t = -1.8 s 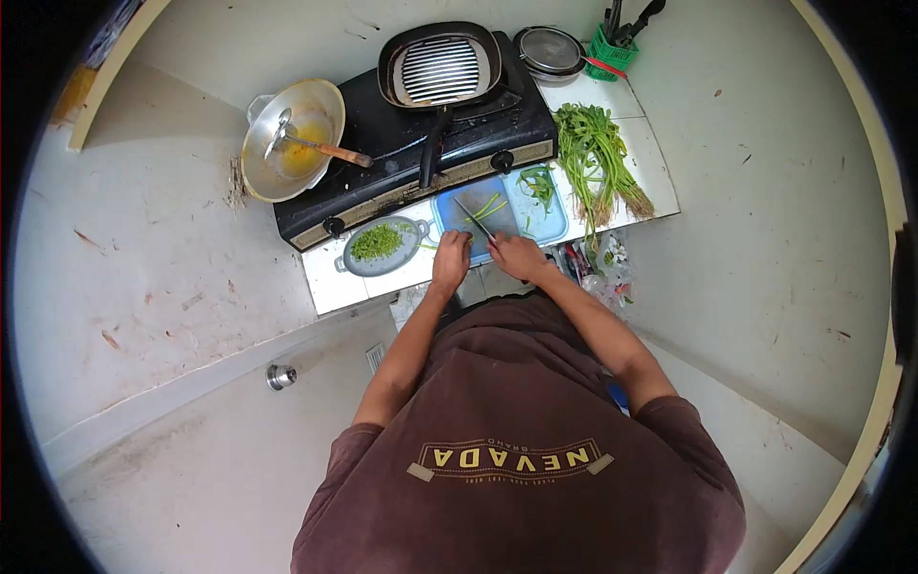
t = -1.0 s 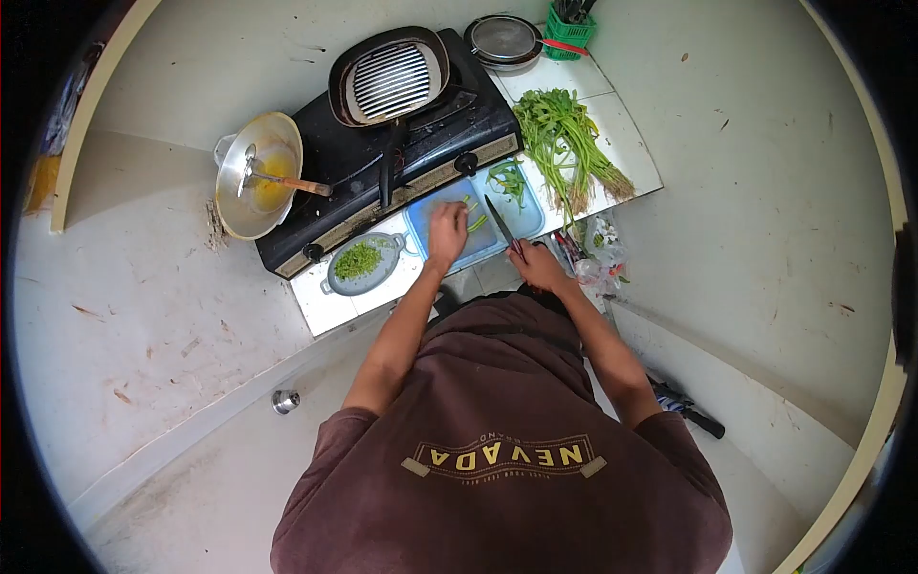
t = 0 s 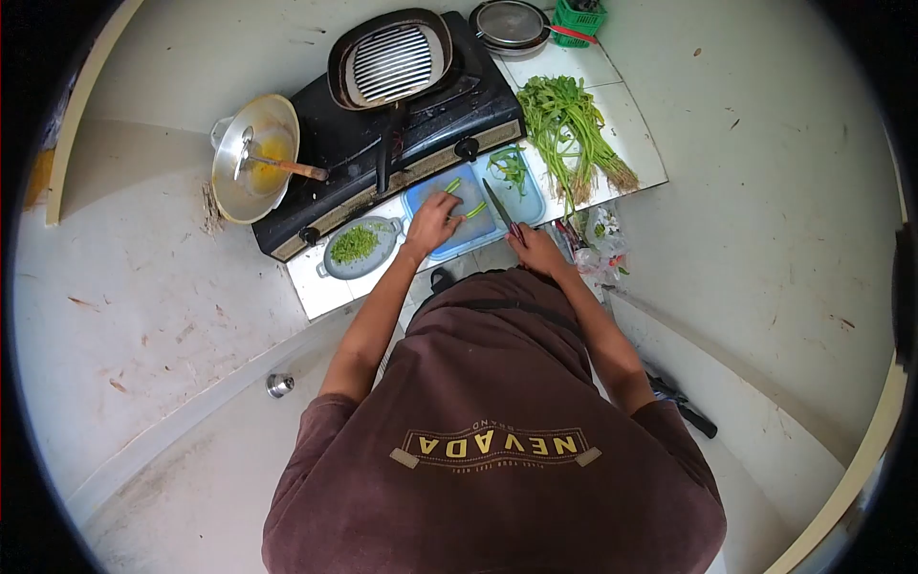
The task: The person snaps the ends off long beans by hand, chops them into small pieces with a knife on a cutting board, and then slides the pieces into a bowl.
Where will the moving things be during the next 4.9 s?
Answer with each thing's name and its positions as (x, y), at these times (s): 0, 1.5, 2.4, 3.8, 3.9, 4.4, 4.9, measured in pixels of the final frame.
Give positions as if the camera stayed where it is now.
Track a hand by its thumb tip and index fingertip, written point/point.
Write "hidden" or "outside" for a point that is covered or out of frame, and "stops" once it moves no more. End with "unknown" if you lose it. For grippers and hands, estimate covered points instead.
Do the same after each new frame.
kitchen knife with red handle: (505, 215) (487, 220) (452, 250) (458, 227) (475, 219) (516, 212) (512, 206)
small bunch of green stems: (468, 215) (468, 215) (425, 228) (446, 219) (446, 219) (464, 209) (457, 209)
left hand: (460, 215)/(460, 205) (431, 242)/(425, 228) (427, 238)/(428, 234) (418, 229)/(418, 226) (430, 220)/(429, 217) (468, 205)/(465, 201) (465, 214)/(452, 200)
right hand: (508, 235)/(519, 241) (498, 242)/(510, 239) (456, 269)/(472, 264) (464, 250)/(478, 248) (479, 240)/(492, 240) (515, 234)/(523, 241) (517, 225)/(529, 231)

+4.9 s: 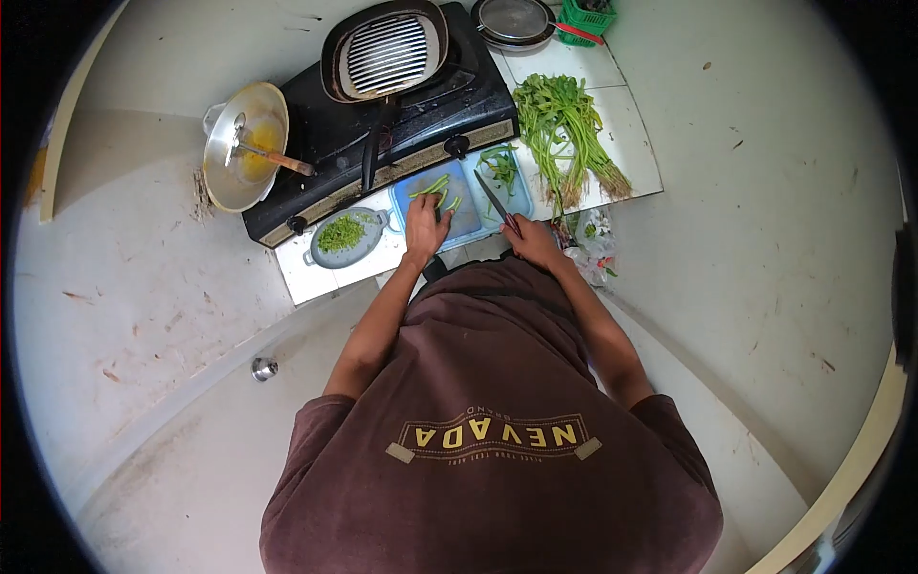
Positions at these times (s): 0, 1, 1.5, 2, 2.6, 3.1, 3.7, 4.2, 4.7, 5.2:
kitchen knife with red handle: (499, 207) (482, 212) (481, 210) (485, 211) (480, 215) (474, 217) stops
right hand: (502, 226)/(514, 233) (493, 229)/(503, 221) (492, 228)/(502, 222) (496, 228)/(506, 223) (493, 235)/(502, 228) (482, 238)/(493, 233) (471, 243)/(484, 242) (468, 235)/(484, 232) stops

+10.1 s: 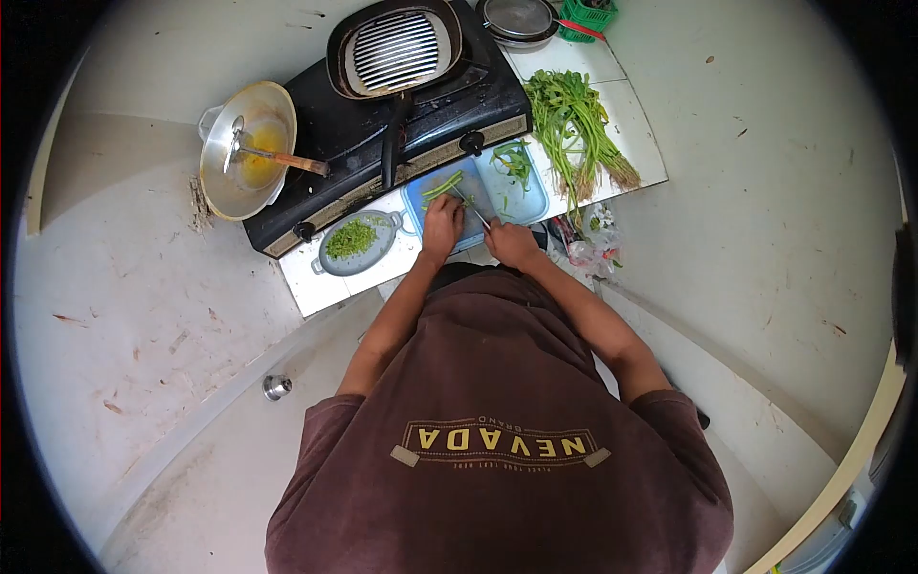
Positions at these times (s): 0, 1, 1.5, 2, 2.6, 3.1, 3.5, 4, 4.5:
right hand: (485, 234)/(497, 228) (483, 232)/(495, 229) (486, 235)/(498, 232) (488, 237)/(501, 236) (486, 238)/(497, 233) (486, 239)/(498, 235) (489, 240)/(500, 237) (495, 246)/(507, 241) (500, 246)/(511, 241)

